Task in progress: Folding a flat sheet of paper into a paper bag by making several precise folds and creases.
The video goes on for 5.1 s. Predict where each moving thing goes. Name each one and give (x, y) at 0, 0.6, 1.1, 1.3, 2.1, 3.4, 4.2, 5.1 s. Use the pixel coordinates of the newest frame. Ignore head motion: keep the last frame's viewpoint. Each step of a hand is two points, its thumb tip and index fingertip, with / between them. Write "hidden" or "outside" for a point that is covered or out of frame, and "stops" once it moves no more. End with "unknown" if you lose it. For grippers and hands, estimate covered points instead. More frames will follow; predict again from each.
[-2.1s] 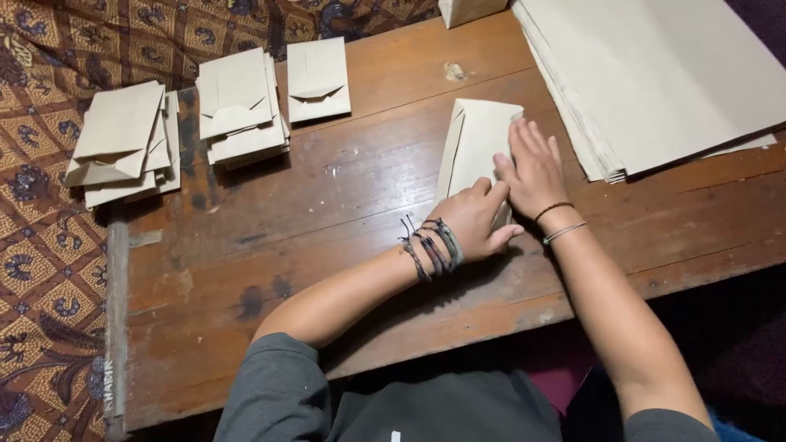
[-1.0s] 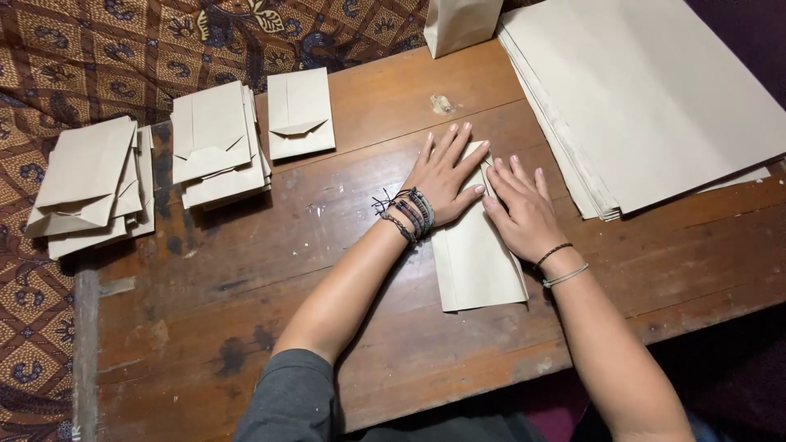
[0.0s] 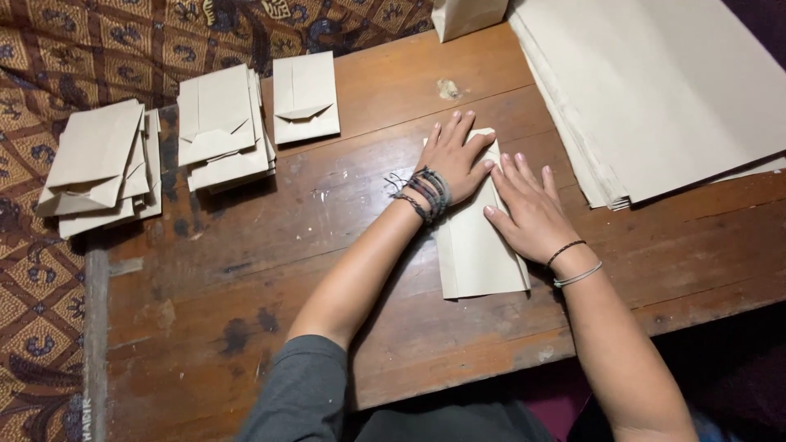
folded beige paper bag: (476, 212) (471, 210) (474, 214) (474, 214) (473, 212) (464, 199) stops
left hand: (491, 163)/(492, 138) (499, 163)/(499, 127) (491, 159)/(498, 127) (491, 153)/(497, 122) (496, 176)/(499, 132) (488, 180)/(479, 133) (504, 209)/(493, 143) (484, 181)/(489, 150)
right hand: (484, 209)/(492, 169) (482, 268)/(496, 215) (496, 276)/(525, 223) (505, 275)/(517, 229) (509, 307)/(506, 262) (496, 258)/(513, 209) (504, 253)/(520, 211) (488, 267)/(500, 218)

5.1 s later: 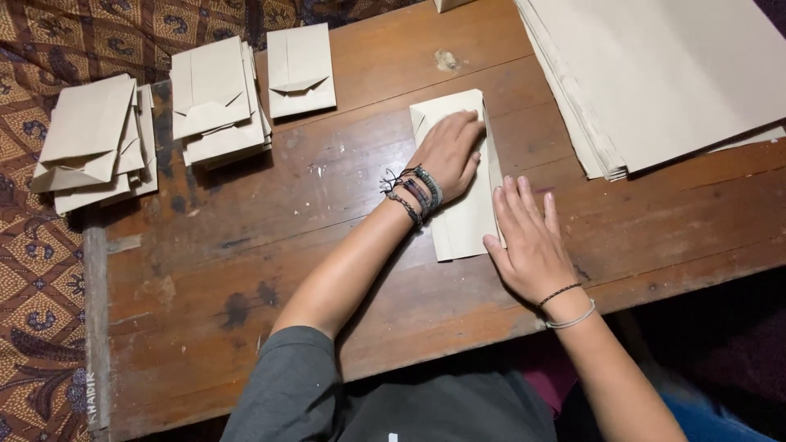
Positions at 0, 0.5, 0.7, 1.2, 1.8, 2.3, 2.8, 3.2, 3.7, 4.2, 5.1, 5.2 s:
folded beige paper bag: (459, 176) (458, 177) (458, 177) (458, 177) (460, 178) (457, 175) (460, 178) (460, 179) (476, 182) (472, 182) stops
left hand: (479, 155)/(484, 124) (489, 153)/(478, 117) (495, 160)/(477, 113) (497, 157)/(479, 109) (491, 154)/(480, 109) (481, 145)/(479, 105) (478, 150)/(483, 101) (484, 153)/(476, 109) (486, 161)/(471, 109) (463, 151)/(466, 106) (468, 154)/(461, 99) (467, 152)/(461, 98)
right hand: (483, 239)/(494, 190) (476, 245)/(488, 198) (476, 247)/(487, 199) (473, 249)/(481, 203) (496, 238)/(497, 193) (505, 253)/(503, 208) (490, 254)/(521, 196) (506, 235)/(510, 196) (514, 182)/(512, 157) (455, 141)/(468, 103) (466, 140)/(459, 114) (464, 141)/(458, 114)

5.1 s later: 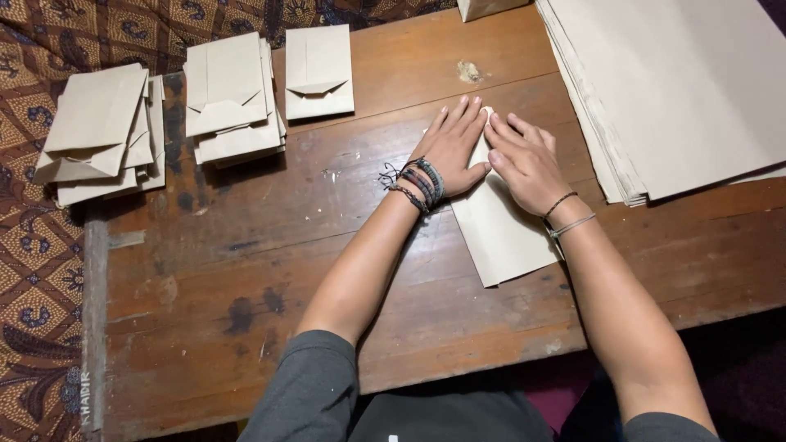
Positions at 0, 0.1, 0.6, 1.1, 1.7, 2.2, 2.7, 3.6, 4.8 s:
folded beige paper bag: (489, 195) (486, 197) (489, 196) (486, 181) (497, 178) (485, 157) (481, 150) (458, 123) (499, 134)
left hand: (490, 168)/(486, 112) (489, 167)/(486, 111) (489, 167)/(491, 114) (476, 151)/(456, 107) (473, 189)/(465, 133) (465, 173)/(431, 127) (466, 190)/(441, 122) (449, 163)/(419, 108) (465, 169)/(461, 121)
right hand: (490, 155)/(484, 128) (488, 155)/(482, 127) (499, 162)/(490, 137) (521, 179)/(506, 152) (507, 165)/(501, 138) (471, 182)/(488, 130) (501, 164)/(539, 102) (505, 148)/(535, 110) (510, 163)/(522, 127)

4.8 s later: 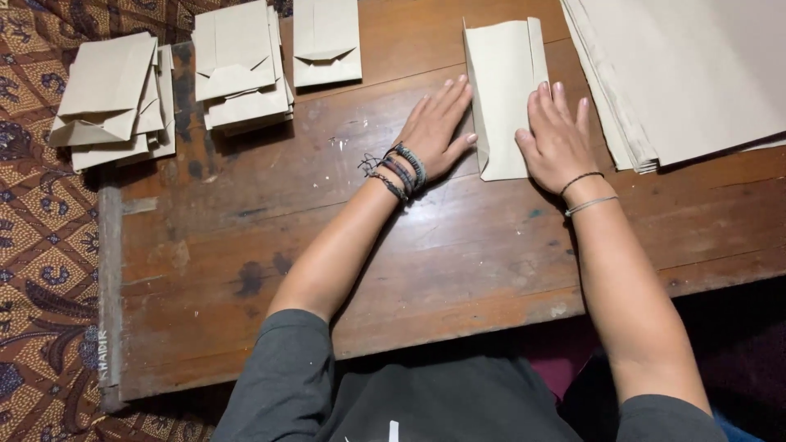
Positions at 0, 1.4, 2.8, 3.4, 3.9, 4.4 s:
left hand: (474, 135)/(471, 86) (488, 149)/(485, 105) (491, 165)/(488, 99) (488, 169)/(487, 101) (489, 171)/(486, 102) (488, 144)/(481, 98)
right hand: (520, 128)/(532, 93) (494, 140)/(509, 103) (496, 139)/(509, 100) (483, 153)/(509, 104) (487, 145)/(510, 104) (486, 154)/(509, 104)

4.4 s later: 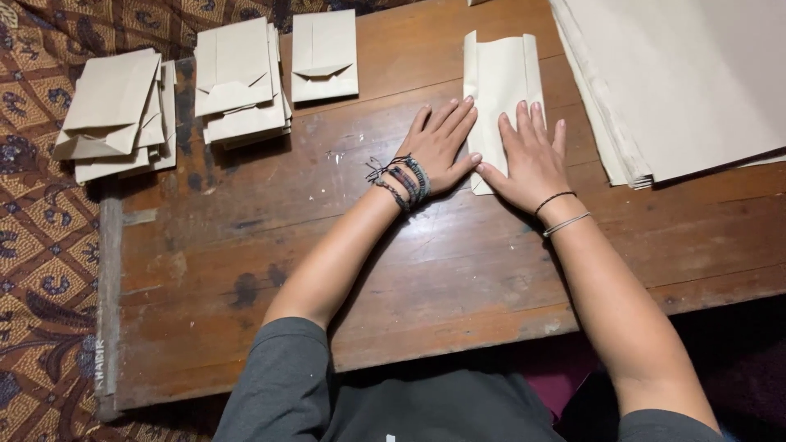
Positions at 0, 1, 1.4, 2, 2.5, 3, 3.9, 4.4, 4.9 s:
folded beige paper bag: (506, 113) (506, 114) (506, 115) (507, 115) (505, 116) (505, 116) (506, 116) (504, 115) (506, 93)
left hand: (481, 158)/(475, 113) (468, 96)/(470, 57) (470, 90)/(468, 48) (472, 95)/(469, 56) (480, 106)/(473, 69) (489, 148)/(486, 108) (474, 123)/(465, 99) (477, 129)/(472, 103) (459, 112)/(452, 75)
right hand: (479, 168)/(502, 119) (478, 165)/(502, 119) (479, 166)/(502, 119) (480, 166)/(503, 120) (479, 165)/(504, 118) (478, 164)/(503, 119) (515, 140)/(525, 114) (537, 134)/(552, 107) (545, 125)/(564, 89)

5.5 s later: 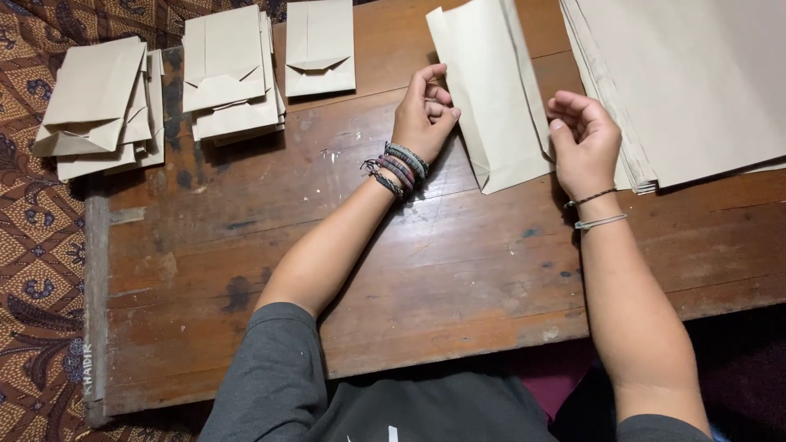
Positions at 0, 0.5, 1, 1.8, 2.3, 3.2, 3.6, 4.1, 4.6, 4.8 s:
folded beige paper bag: (494, 92) (489, 104) (453, 116) (452, 119) (451, 129) stops
left hand: (453, 110)/(444, 69) (465, 144)/(488, 103) (457, 155)/(442, 147) (412, 144)/(393, 145) (432, 170)/(418, 169) stops
right hand: (558, 121)/(557, 97) (485, 185)/(502, 166) (513, 165)/(518, 160) (520, 153)/(524, 151) (536, 134)/(539, 131) (535, 132)/(540, 131) (535, 133)/(539, 130) (539, 130)/(538, 124) (534, 133)/(540, 132) (533, 133)/(540, 133)

